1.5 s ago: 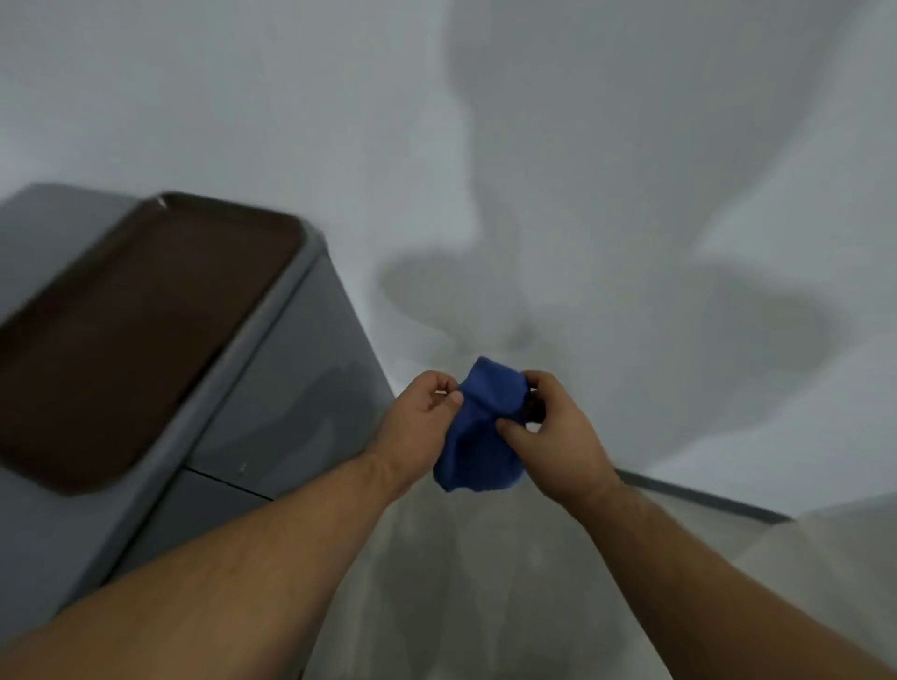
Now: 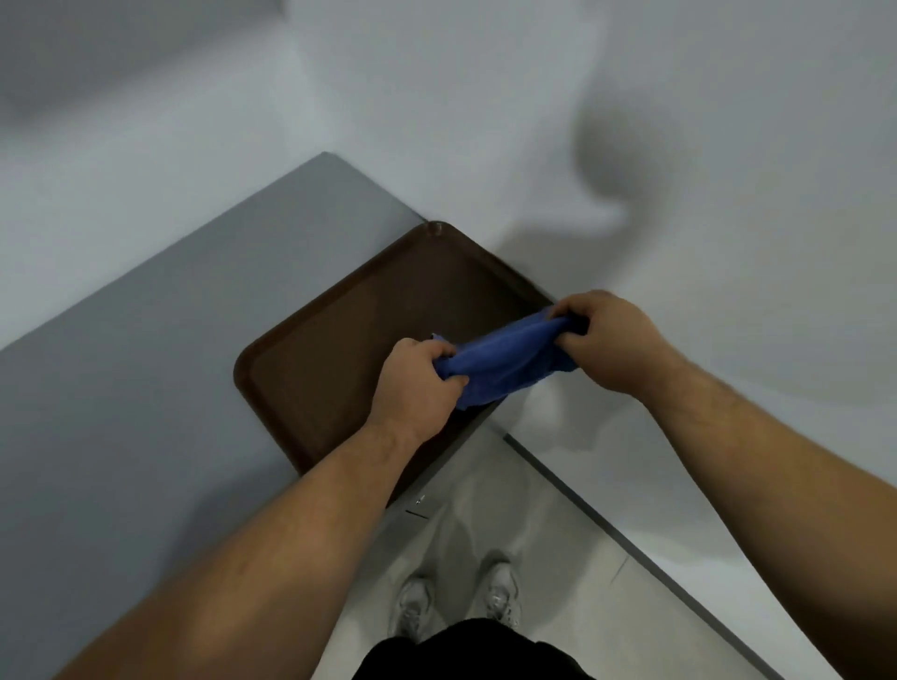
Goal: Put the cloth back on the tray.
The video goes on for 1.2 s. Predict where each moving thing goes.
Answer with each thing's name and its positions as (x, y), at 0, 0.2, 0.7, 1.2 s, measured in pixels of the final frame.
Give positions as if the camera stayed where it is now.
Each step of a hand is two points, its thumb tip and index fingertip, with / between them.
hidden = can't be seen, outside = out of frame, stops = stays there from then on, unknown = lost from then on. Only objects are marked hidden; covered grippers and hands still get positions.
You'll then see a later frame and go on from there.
left hand: (461, 372)/(457, 352) (460, 360)/(458, 368) (471, 374)/(463, 350) (464, 400)/(467, 383)
right hand: (563, 335)/(544, 321) (555, 307)/(542, 302) (529, 323)/(527, 319) (539, 366)/(548, 369)

